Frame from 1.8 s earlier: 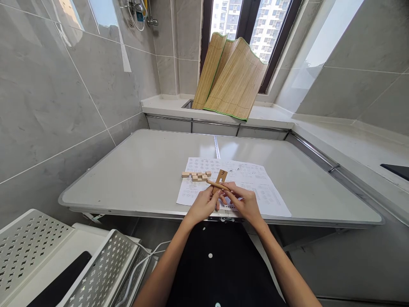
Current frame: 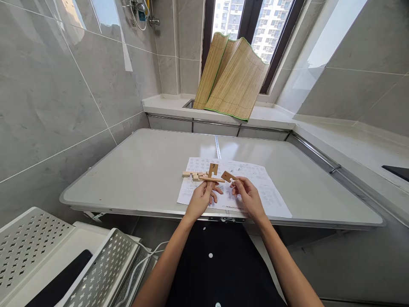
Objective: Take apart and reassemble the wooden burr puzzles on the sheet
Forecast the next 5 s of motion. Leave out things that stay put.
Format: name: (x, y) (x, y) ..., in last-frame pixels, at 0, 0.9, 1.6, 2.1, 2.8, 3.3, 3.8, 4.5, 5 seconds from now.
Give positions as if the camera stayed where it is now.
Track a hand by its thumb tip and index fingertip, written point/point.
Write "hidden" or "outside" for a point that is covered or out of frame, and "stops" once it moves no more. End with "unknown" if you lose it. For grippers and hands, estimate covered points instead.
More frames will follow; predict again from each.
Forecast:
dark wooden flat-slat burr puzzle: (212, 177) (218, 182) (223, 187) (225, 194) (226, 191) (229, 191) (231, 189) (257, 170) (259, 165)
left hand: (215, 181)/(219, 186) (218, 184)/(222, 193) (230, 197)/(226, 206) (233, 205)/(223, 218) (230, 201)/(221, 219) (231, 201)/(222, 219) (231, 201)/(228, 211) (231, 203)/(232, 208) (226, 206)/(231, 208)
right hand: (237, 181)/(233, 180) (234, 186)/(227, 184) (229, 191)/(224, 187) (228, 195)/(223, 188) (231, 200)/(223, 177) (231, 200)/(226, 177) (235, 196)/(230, 175) (253, 168)/(259, 165) (253, 165)/(266, 163)

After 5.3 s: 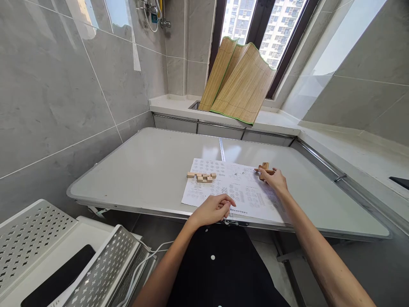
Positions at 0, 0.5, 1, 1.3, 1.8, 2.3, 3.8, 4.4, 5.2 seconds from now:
light wooden block burr puzzle: (203, 177) (203, 177) (203, 177) (203, 177) (208, 175) (208, 175) (227, 190) (229, 190) (240, 185)
left hand: (231, 207)/(235, 210) (230, 205)/(235, 209) (231, 204)/(236, 208) (232, 202)/(236, 207) (208, 182)/(210, 174) (206, 179)/(208, 171) (216, 191)/(218, 185) (215, 188)/(218, 183) (236, 190)/(235, 189)
right hand: (259, 169)/(271, 168) (250, 190)/(254, 182) (243, 196)/(241, 193) (243, 195)/(241, 193) (245, 193)/(242, 192) (245, 193)/(243, 192) (237, 196)/(236, 192) (237, 196)/(237, 194) (248, 190)/(246, 192)

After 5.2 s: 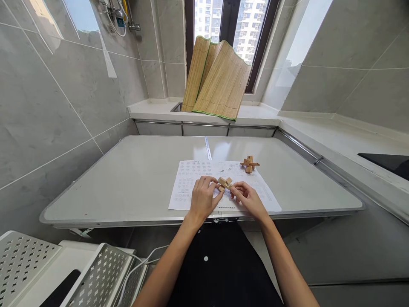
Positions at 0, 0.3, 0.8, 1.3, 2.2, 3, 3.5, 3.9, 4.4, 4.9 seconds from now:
light wooden block burr puzzle: (225, 183) (227, 183) (229, 185) (227, 186) (228, 186) (227, 187) (227, 187) (228, 188) (224, 188) (193, 183)
left hand: (222, 190)/(220, 189) (225, 189)/(223, 189) (227, 191)/(225, 191) (227, 192)/(225, 192) (228, 194)/(225, 194) (226, 194)/(224, 195) (229, 195)/(225, 192) (234, 199)/(223, 178) (235, 202)/(222, 179) (200, 188)/(189, 177)
right hand: (232, 188)/(232, 189) (233, 188)/(233, 190) (238, 185)/(236, 188) (233, 189)/(230, 180) (233, 187)/(230, 181) (232, 189)/(229, 179) (233, 189)/(229, 180) (234, 189)/(227, 182) (232, 190)/(225, 183) (228, 191)/(224, 190)

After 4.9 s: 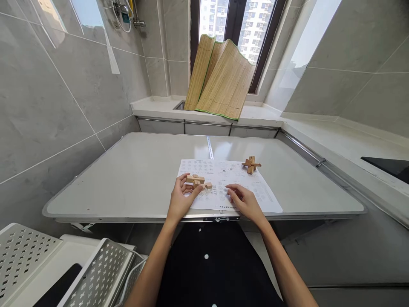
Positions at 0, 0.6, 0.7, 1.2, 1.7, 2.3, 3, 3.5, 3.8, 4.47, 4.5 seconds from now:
light wooden block burr puzzle: (195, 181) (196, 181) (195, 181) (195, 181) (195, 185) (196, 185) (199, 187) (202, 191) stops
light notched wooden puzzle bar: (206, 186) (204, 186) (203, 186) (206, 181) (203, 181) (205, 184) (200, 187) (200, 191) stops
left hand: (202, 186)/(191, 175) (201, 189)/(190, 176) (201, 189)/(190, 176) (202, 189)/(190, 176) (205, 194)/(195, 178) (206, 195)/(196, 180) (206, 197)/(200, 179) (209, 201)/(205, 182) stops
right hand: (230, 190)/(226, 189) (206, 188)/(204, 185) (208, 186)/(206, 185) (209, 184)/(210, 182) (210, 184)/(209, 177) (211, 183)/(211, 182) (208, 189)/(206, 185) (207, 192)/(204, 188) (208, 191)/(204, 185) (210, 186)/(212, 195) (210, 186)/(212, 195)

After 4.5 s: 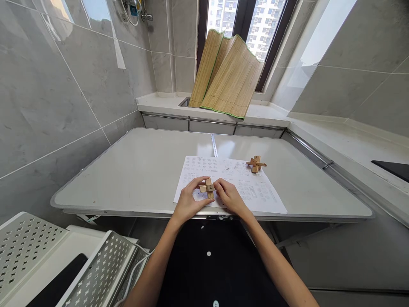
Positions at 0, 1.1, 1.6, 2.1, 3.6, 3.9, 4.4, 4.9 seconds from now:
light wooden block burr puzzle: (208, 188) (262, 178) (262, 177) stops
left hand: (213, 199)/(210, 179) (210, 194)/(210, 187) (210, 192)/(210, 187) stops
right hand: (214, 183)/(216, 192) (265, 175)/(268, 182) (264, 177)/(271, 181) unknown

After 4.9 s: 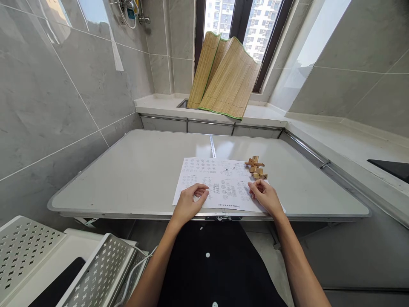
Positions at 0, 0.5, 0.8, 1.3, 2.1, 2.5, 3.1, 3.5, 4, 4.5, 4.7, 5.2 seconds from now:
dark wooden flat-slat burr puzzle: (254, 163) (254, 163) (254, 163) (254, 163) (254, 164) (251, 156) (214, 182) (209, 190) stops
left hand: (209, 192)/(210, 191) (209, 191)/(210, 191) (208, 191)/(210, 191) (208, 192)/(210, 191) (208, 193)/(209, 192) (208, 193)/(210, 192) (213, 197)/(203, 177) (215, 203)/(206, 179) (214, 201)/(206, 180) (214, 202)/(206, 180) (213, 202)/(206, 178) (213, 203)/(211, 180)
right hand: (249, 183)/(254, 191) (248, 183)/(254, 191) (249, 183)/(254, 191) (248, 184)/(254, 192) (255, 162)/(261, 166) (251, 155)/(255, 159) (218, 178)/(219, 185) (214, 185)/(216, 192) (215, 189)/(213, 189) (215, 190)/(213, 190) (216, 187)/(214, 185) (216, 189)/(217, 192)

